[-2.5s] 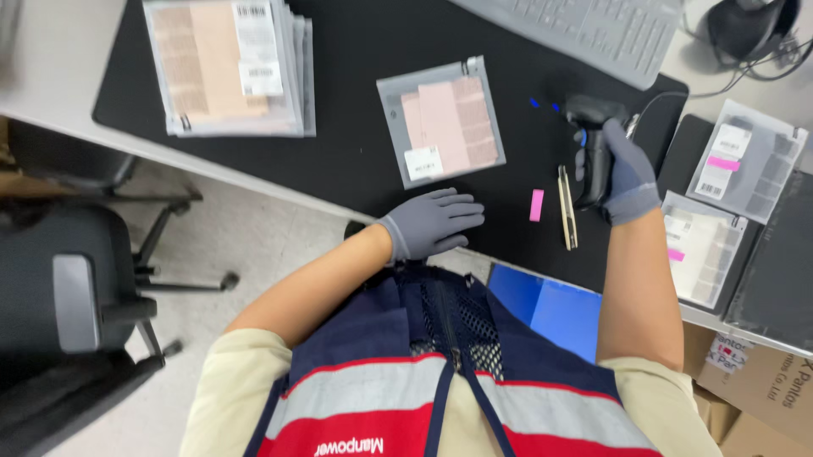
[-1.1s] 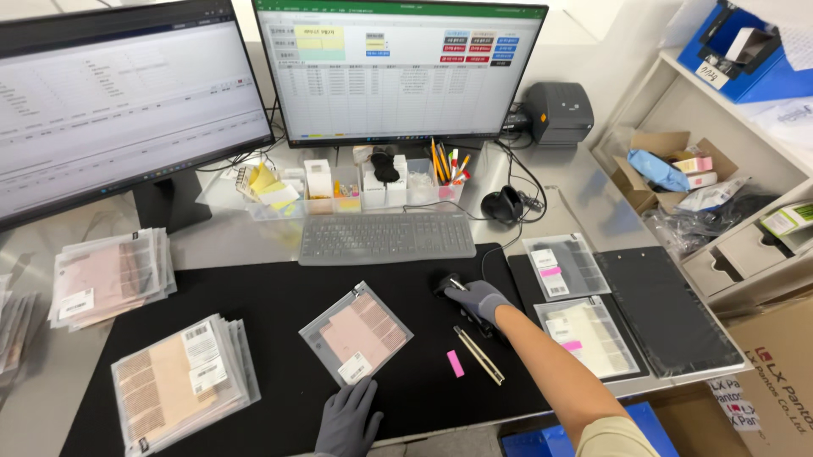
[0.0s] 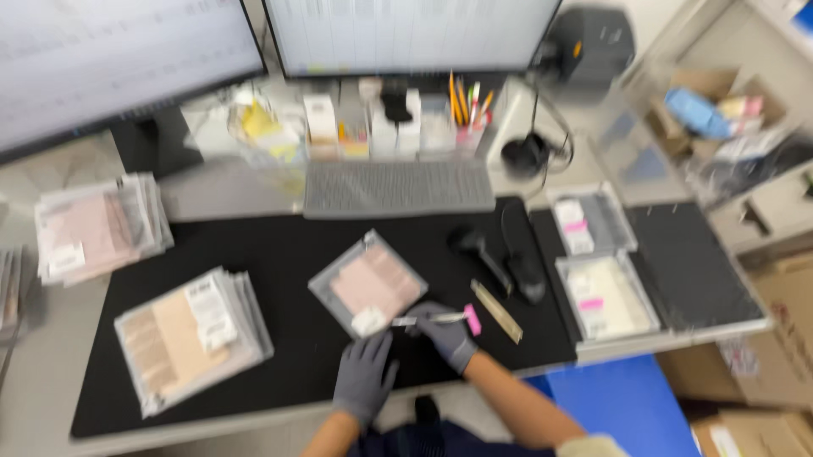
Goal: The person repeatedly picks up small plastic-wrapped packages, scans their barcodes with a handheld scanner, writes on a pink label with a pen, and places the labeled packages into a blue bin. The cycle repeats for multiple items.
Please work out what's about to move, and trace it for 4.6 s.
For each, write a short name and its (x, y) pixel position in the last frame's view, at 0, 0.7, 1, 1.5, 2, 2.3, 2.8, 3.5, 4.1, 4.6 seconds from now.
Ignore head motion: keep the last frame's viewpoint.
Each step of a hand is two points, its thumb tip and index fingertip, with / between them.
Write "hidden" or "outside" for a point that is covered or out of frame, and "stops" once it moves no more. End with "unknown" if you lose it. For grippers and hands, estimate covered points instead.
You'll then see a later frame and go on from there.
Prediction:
silver pen: (429, 319) (542, 345) (515, 328) (506, 321) (468, 333) (467, 336) (471, 334) (475, 331) stops
pink sticky label pad: (473, 320) (455, 321) (438, 330) (434, 337) (423, 329) stops
left hand: (397, 357)/(387, 324) (441, 328)/(446, 319) (437, 340)/(432, 331) (421, 342)/(430, 331) (423, 343)/(416, 335) stops
right hand: (416, 309)/(410, 310) (522, 337)/(514, 330) (496, 321)/(489, 315) (484, 318)/(481, 313) (439, 336)/(439, 335) (438, 337)/(438, 336) (441, 335)/(442, 335) (446, 331)/(447, 331) stops

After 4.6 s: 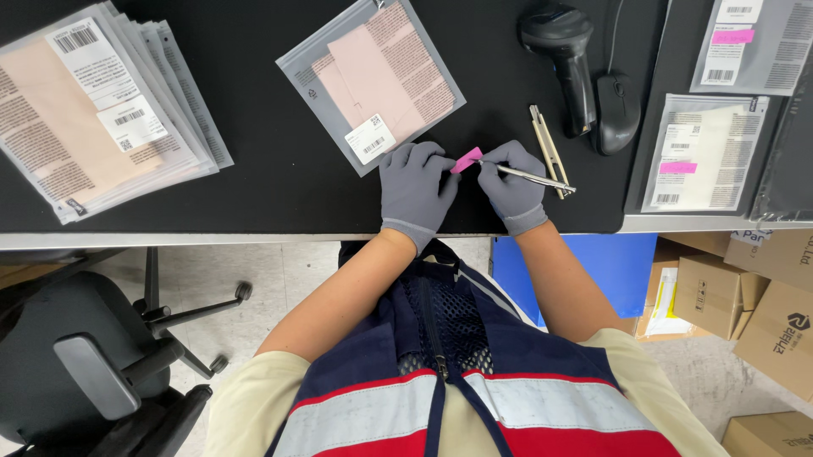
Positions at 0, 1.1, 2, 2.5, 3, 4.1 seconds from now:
silver pen: (525, 175) (546, 174) (468, 193) (498, 132) (404, 100) hidden
clear pouch with pink item: (371, 83) (371, 83) (371, 83) (371, 83) (373, 71) outside
pink sticky label pad: (466, 160) (464, 160) (461, 154) (458, 175) stops
pink sticky label: hidden hidden (452, 162) (423, 154) (351, 128) outside
left hand: (455, 176)/(451, 165) (453, 176)/(446, 167) (448, 173)/(440, 164) (407, 168)/(391, 157) (367, 154)/(345, 108) (351, 174)/(318, 125)
right hand: (488, 162)/(488, 162) (516, 155)/(507, 157) (471, 174)/(473, 171) (462, 138)/(461, 137) (390, 118)/(406, 123) outside

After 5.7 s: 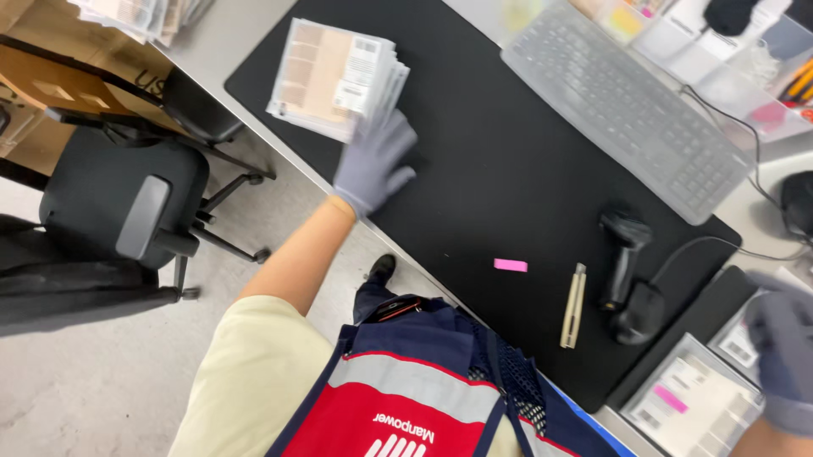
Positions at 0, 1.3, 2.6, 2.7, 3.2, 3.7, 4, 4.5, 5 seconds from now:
black handheld barcode scanner: (625, 251) (612, 238) (646, 262) stops
silver pen: hidden (648, 223) (574, 287) (560, 285) (560, 290) (561, 301) (553, 303) stops
clear pouch with beige item: (330, 79) (500, 180) stops
pink sticky label pad: (511, 265) (511, 265) (533, 270) (528, 266) (517, 271) (517, 264) stops
left hand: (407, 176)/(404, 128) (486, 260)/(507, 230) (522, 272)/(527, 257) (519, 266)/(519, 255) (504, 272)/(507, 256) (500, 270)/(500, 260) stops
right hand: (777, 312)/(766, 309) (622, 226)/(597, 230) (583, 271)/(557, 268) (577, 276)/(557, 268) (552, 287)/(554, 274) (530, 282)/(532, 276) stops

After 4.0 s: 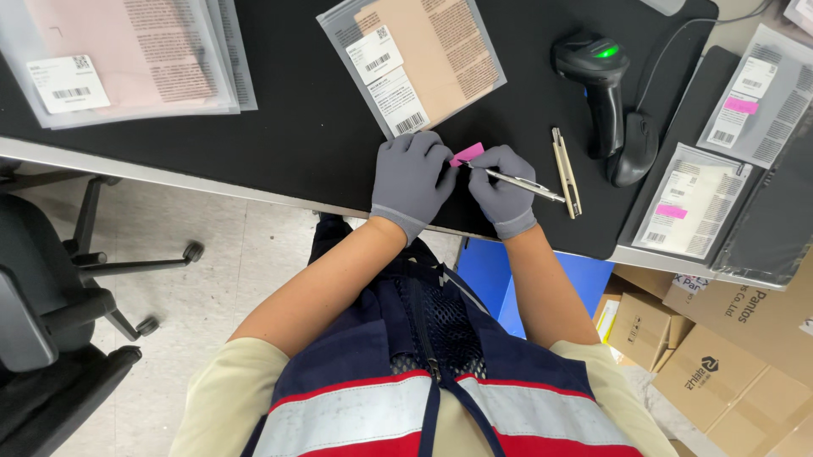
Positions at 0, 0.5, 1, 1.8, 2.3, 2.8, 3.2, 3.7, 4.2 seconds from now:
silver pen: (517, 182) (518, 181) (519, 181) (523, 178) (516, 181) (518, 171) (514, 166) (525, 179) (465, 175)
pink sticky label pad: (467, 154) (467, 147) (476, 145) (479, 149) (472, 157) (501, 178) (484, 161) (471, 159) (461, 153)
right hand: (477, 166)/(476, 164) (480, 167)/(480, 165) (482, 167)/(481, 165) (488, 164)/(486, 162) (480, 164)/(481, 164) (484, 168)/(487, 169) (479, 156)/(485, 159) (493, 157)/(492, 155) (462, 162)/(484, 128)

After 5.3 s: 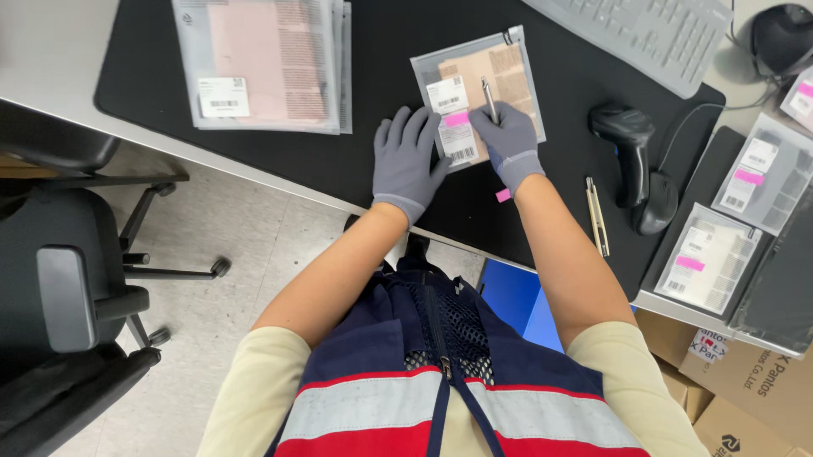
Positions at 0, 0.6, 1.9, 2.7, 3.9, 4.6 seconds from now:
black handheld barcode scanner: (630, 149) (630, 149) (630, 149) (639, 158) (565, 159) (625, 138)
silver pen: (490, 104) (546, 83) hidden (660, 143) (587, 131) (599, 180)
clear pouch with beige item: (479, 99) (482, 94) (759, 164) (787, 181) stops
clear pouch with pink item: (257, 53) (257, 53) (257, 53) (334, 65) (480, 94) (453, 92)
pink sticky label pad: (506, 194) (506, 194) (506, 194) (506, 194) (506, 194) (522, 189)
pink sticky label: (457, 118) (461, 119) (735, 162) (770, 181) stops
left hand: (445, 156)/(430, 111) (444, 160)/(441, 120) (388, 139)/(369, 91) (376, 99)/(371, 77) (499, 215)/(500, 161) (492, 193)/(487, 175)
right hand: (472, 111)/(473, 118) (522, 97)/(553, 89) (776, 161)/(777, 160) (633, 154)/(632, 162) (567, 143)/(556, 164) (594, 165)/(562, 176)

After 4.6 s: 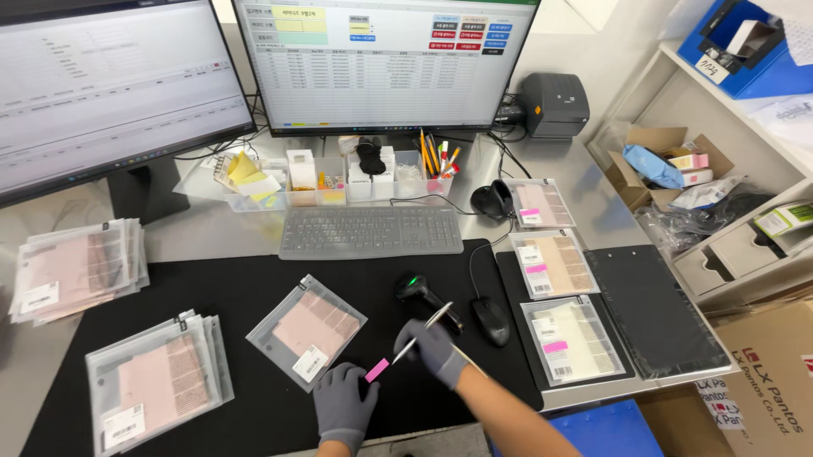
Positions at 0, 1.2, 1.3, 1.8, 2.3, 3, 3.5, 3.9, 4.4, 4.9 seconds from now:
silver pen: (422, 333) (422, 374) (420, 373) (421, 371) (423, 370) (425, 363) (415, 369) (427, 371) (426, 368) (428, 361)
pink sticky label pad: (376, 369) (354, 371) (352, 370) (351, 369) (352, 368) (356, 360) (373, 371) (370, 375) (353, 378) (353, 376)
right hand: (409, 326)/(400, 344) (389, 379)/(390, 376) (388, 379)/(387, 376) (390, 374)/(389, 372) (392, 373)/(392, 371) (393, 368)/(397, 367) (387, 371)/(391, 369) (396, 374)/(404, 374) (396, 371)/(396, 369) (400, 364)/(398, 364)

